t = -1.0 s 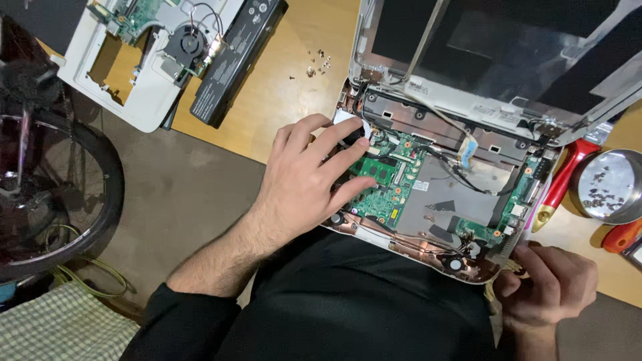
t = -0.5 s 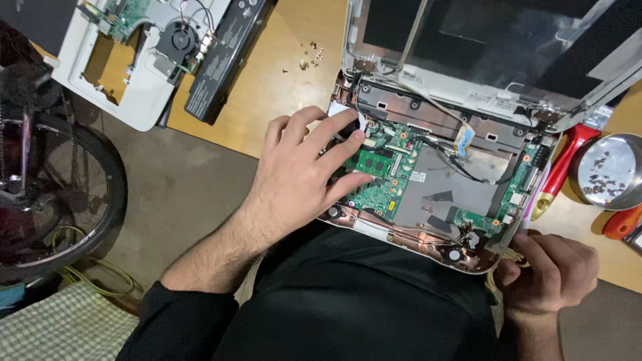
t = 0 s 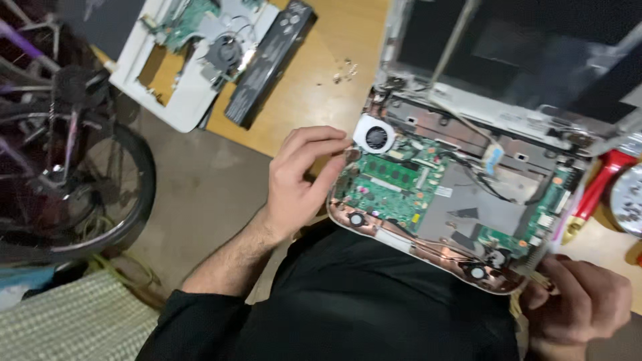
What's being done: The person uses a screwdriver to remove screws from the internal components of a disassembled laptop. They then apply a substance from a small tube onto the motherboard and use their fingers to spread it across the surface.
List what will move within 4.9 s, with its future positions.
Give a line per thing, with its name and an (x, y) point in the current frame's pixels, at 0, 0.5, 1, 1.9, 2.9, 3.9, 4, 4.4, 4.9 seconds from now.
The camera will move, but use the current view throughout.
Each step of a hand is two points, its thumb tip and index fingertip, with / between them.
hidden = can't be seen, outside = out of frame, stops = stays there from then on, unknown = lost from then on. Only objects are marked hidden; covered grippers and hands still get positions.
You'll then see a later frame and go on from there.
small silver-white square component: hidden hidden hidden hidden hidden (563, 294) (540, 289) (586, 294) outside
left hand: (343, 154)/(348, 143) (356, 209)/(350, 167) (342, 165)/(331, 162) (354, 166)/(351, 141) (476, 285)/(483, 267) (514, 300)/(525, 276) (537, 298)/(525, 286) (572, 297)/(564, 290) (565, 345)/(576, 322)
right hand: (540, 284)/(549, 260) (555, 280)/(561, 258) (544, 284)/(554, 267) (539, 288)/(549, 268) outside (557, 303)/(587, 301) (528, 293)/(551, 295) (574, 307)/(592, 306) outside

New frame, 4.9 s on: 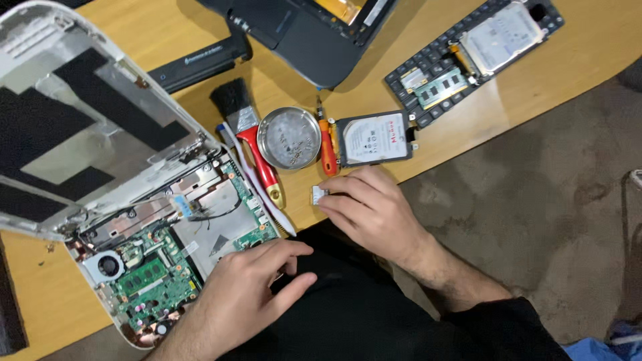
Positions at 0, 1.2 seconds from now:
left hand: (313, 277)/(311, 253) (288, 263)/(298, 257)

